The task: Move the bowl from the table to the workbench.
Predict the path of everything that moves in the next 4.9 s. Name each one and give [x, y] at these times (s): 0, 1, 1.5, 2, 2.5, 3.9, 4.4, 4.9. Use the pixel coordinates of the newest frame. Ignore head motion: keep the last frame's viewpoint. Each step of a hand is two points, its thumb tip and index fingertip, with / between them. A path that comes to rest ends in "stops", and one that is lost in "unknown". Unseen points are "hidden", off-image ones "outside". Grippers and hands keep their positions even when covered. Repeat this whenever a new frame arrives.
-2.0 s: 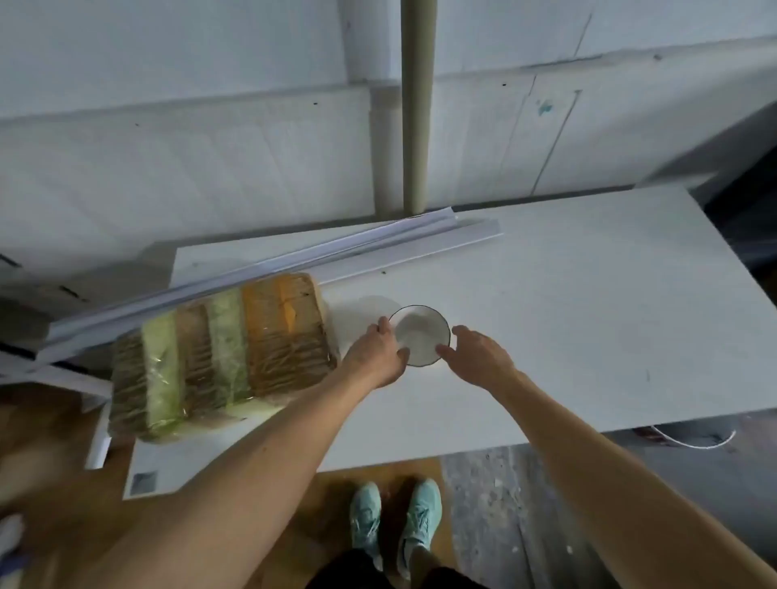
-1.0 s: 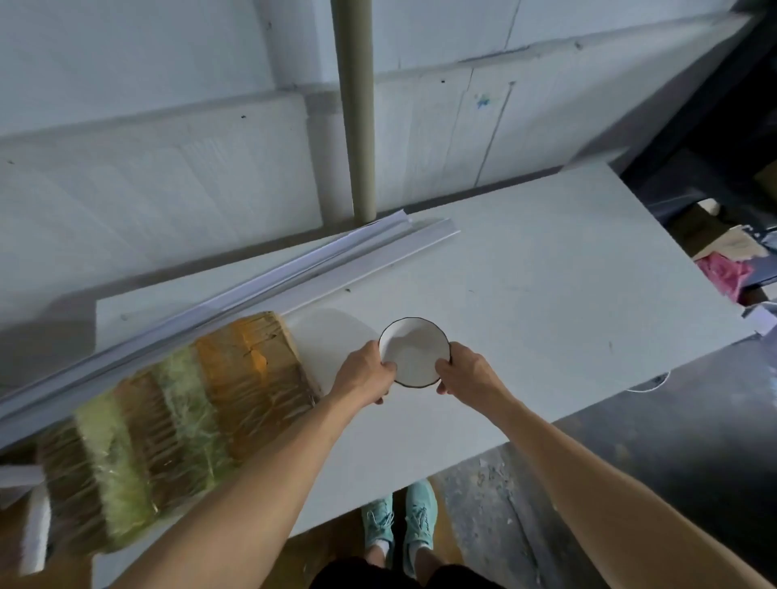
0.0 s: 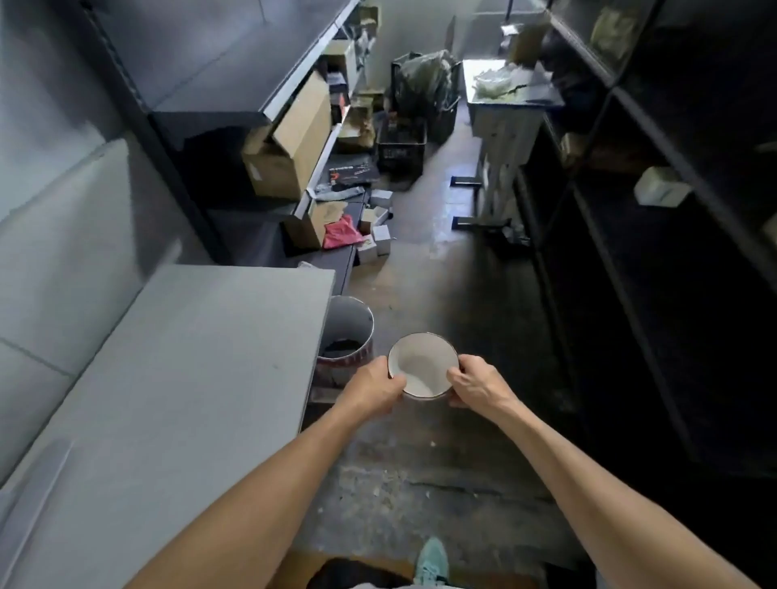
white bowl with brown rim: [424, 366] [434, 259] [463, 210] [480, 173] [467, 139] [449, 73] [432, 64] [431, 55]
left hand: [401, 377]/[399, 378] [413, 262]/[415, 268] [445, 216]/[447, 221] [465, 177]/[465, 183] [454, 145]/[454, 151] [440, 80]/[438, 84] [422, 69]/[421, 73] [424, 60]/[423, 63]
right hand: [455, 374]/[449, 384] [458, 270]/[450, 276] [484, 220]/[477, 226] [498, 180]/[491, 186] [481, 143]/[477, 150] [461, 78]/[457, 83] [442, 69]/[438, 74] [441, 60]/[438, 64]

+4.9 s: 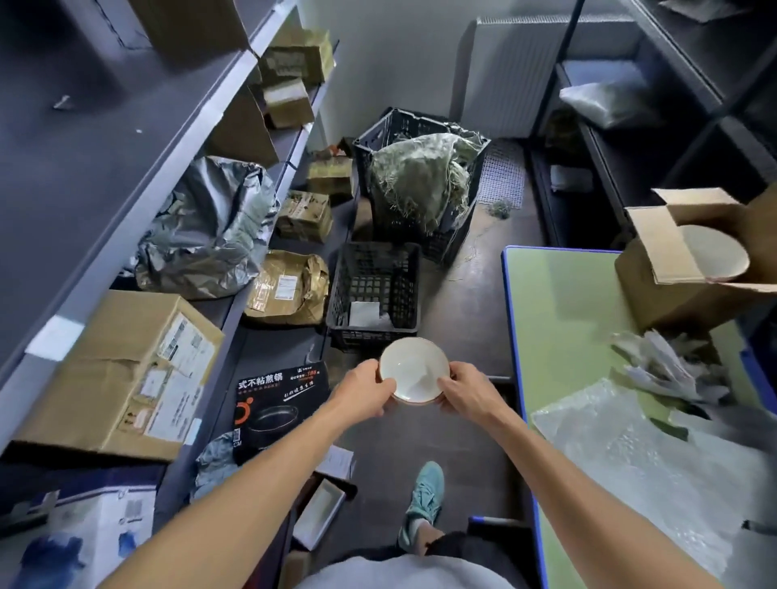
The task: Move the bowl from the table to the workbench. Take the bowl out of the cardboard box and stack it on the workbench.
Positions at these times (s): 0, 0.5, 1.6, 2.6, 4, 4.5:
white bowl with brown rim: [414, 370] [483, 300] [561, 301] stops
left hand: [389, 385]/[388, 384] [463, 296]/[457, 300] [550, 269]/[550, 274] [570, 264]/[566, 269] [692, 227]/[711, 199] [692, 226]/[715, 193]
right hand: [447, 386]/[435, 387] [511, 309]/[501, 316] [574, 302]/[568, 312] [580, 293]/[567, 309] [733, 260]/[732, 271] [728, 267]/[766, 271]

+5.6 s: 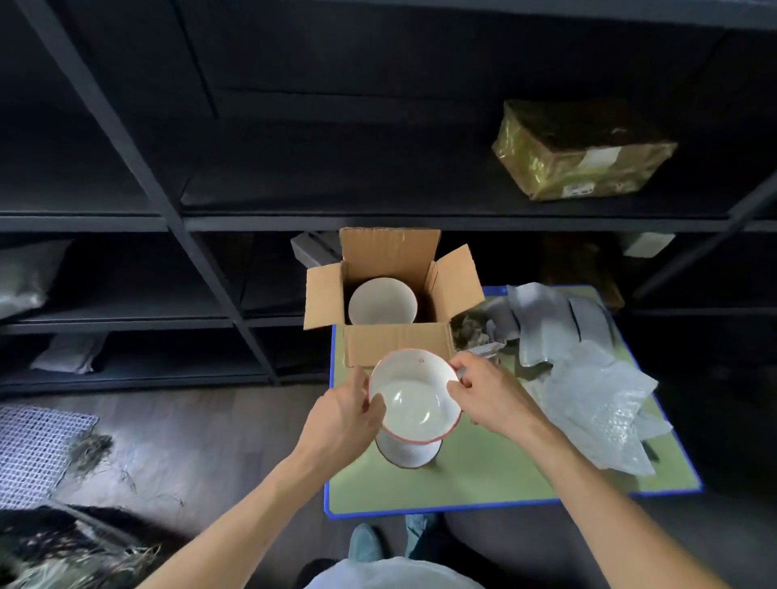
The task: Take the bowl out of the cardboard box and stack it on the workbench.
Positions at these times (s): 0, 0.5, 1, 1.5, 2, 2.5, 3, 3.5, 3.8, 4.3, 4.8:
white bowl with red rim: [414, 396] [413, 430] [413, 429] [412, 434] [412, 434] [412, 434] [412, 434] [412, 434] [412, 434] [412, 434] hidden
white bowl with dark rim: [382, 305] [382, 305] [382, 305] [382, 305] [382, 305] [380, 305] [381, 304] [397, 287] [409, 339] [415, 420] [416, 425]
left hand: [375, 394]/[368, 396] [375, 428]/[369, 428] [378, 429]/[370, 421] [389, 387]/[382, 388] [371, 321]/[344, 314] [378, 317]/[336, 300] [377, 318]/[333, 297] [368, 289]/[352, 292] [377, 328]/[366, 318] [376, 407]/[368, 408] [377, 407]/[371, 406]
right hand: [454, 381]/[447, 372] [448, 420]/[448, 408] [445, 423]/[445, 405] [437, 388]/[440, 392] [424, 312]/[423, 315] [408, 305]/[419, 292] [413, 300]/[414, 290] [442, 279]/[438, 282] [462, 333]/[458, 336] [457, 406]/[453, 394] [450, 414]/[454, 403]

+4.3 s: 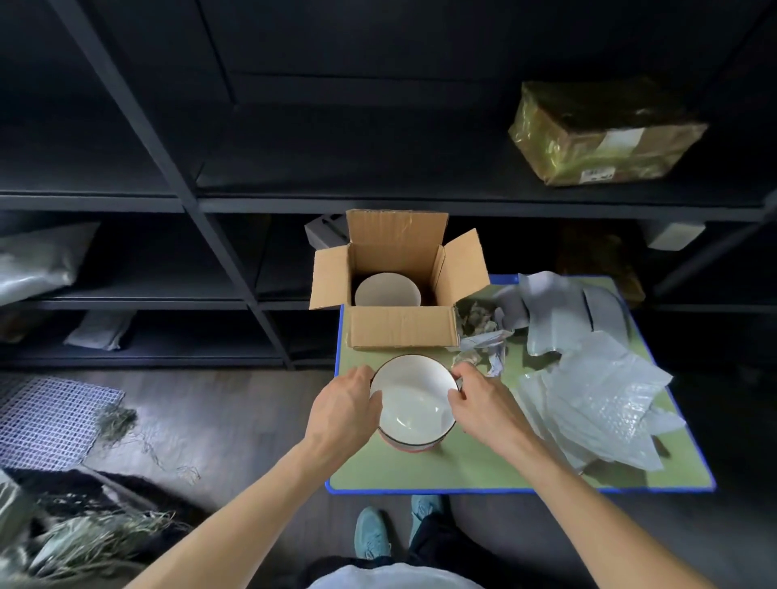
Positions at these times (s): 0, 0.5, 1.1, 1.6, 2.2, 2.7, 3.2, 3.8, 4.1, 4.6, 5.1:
white bowl with dark rim: [387, 293] [387, 293] [387, 293] [387, 293] [383, 290] [387, 260] [414, 308] [415, 404] stops
left hand: [375, 385]/[368, 386] [377, 386]/[371, 384] [370, 327]/[361, 320] [381, 300]/[351, 291] [382, 299]/[349, 283] [370, 272]/[349, 260] [378, 310]/[372, 313] [370, 407]/[366, 399] [375, 405]/[368, 390] [381, 350]/[375, 343] [381, 296]/[349, 284]
right hand: [457, 388]/[453, 376] [450, 396]/[455, 385] [436, 332]/[432, 331] [421, 285]/[425, 288] [416, 294]/[420, 269] [428, 266]/[428, 248] [464, 313]/[451, 290] [458, 404]/[450, 381] [456, 402]/[452, 377] [441, 361]/[436, 346] [417, 284]/[422, 293]

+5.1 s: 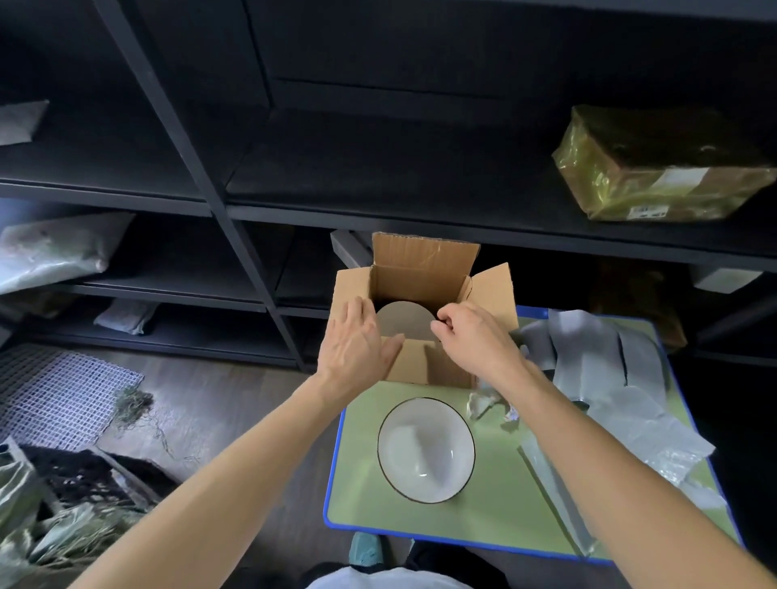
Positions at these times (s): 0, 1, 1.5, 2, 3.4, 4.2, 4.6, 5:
white bowl with dark rim: [404, 323] [403, 323] [411, 299] [427, 327] [426, 450] stops
left hand: [400, 329]/[368, 311] [406, 340]/[363, 307] [394, 336]/[367, 307] [389, 324]/[381, 317] [390, 425]/[380, 410] [400, 409]/[394, 388] [424, 399]/[420, 378] [509, 437]/[504, 406]
right hand: [439, 320]/[444, 329] [435, 327]/[447, 304] [453, 288]/[456, 277] [486, 326]/[474, 300] [470, 437]/[477, 426] [465, 434]/[477, 409] [490, 429]/[495, 413] [545, 457]/[559, 435]

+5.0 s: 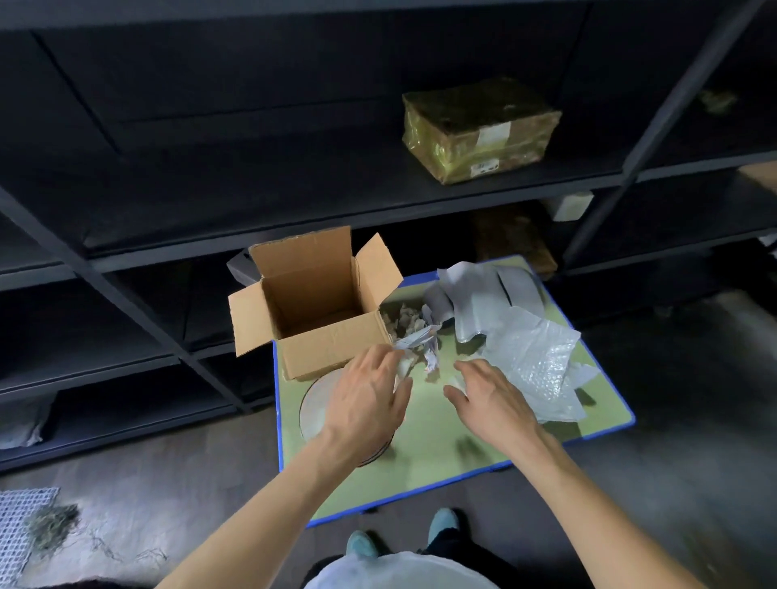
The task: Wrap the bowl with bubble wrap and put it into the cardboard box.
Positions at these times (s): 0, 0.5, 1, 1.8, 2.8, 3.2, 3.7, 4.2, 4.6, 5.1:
white bowl with dark rim: [330, 413] [330, 413] [330, 413] [330, 413] [330, 413] [357, 413] [408, 366] [433, 361] [430, 358] [370, 360]
bubble wrap sheet: [535, 356] [535, 356] [535, 356] [539, 342] [433, 341] [433, 354] [471, 359] [466, 396] [433, 402] [377, 404]
left hand: [409, 375]/[402, 353] [499, 376]/[486, 352] [515, 363]/[500, 330] [503, 317]/[499, 318] [333, 375]/[325, 370] [318, 381]/[318, 371] [361, 339]/[359, 335] [387, 337]/[388, 337] [393, 330]/[376, 341] [325, 321]/[348, 326]
right hand: [447, 382]/[457, 362] [559, 390]/[569, 381] [566, 354]/[579, 345] [582, 313]/[575, 310] [460, 331]/[455, 336] [461, 348]/[449, 347] [485, 374]/[463, 364] [475, 362]/[449, 360] [455, 364]/[429, 355] [398, 352]/[379, 347]

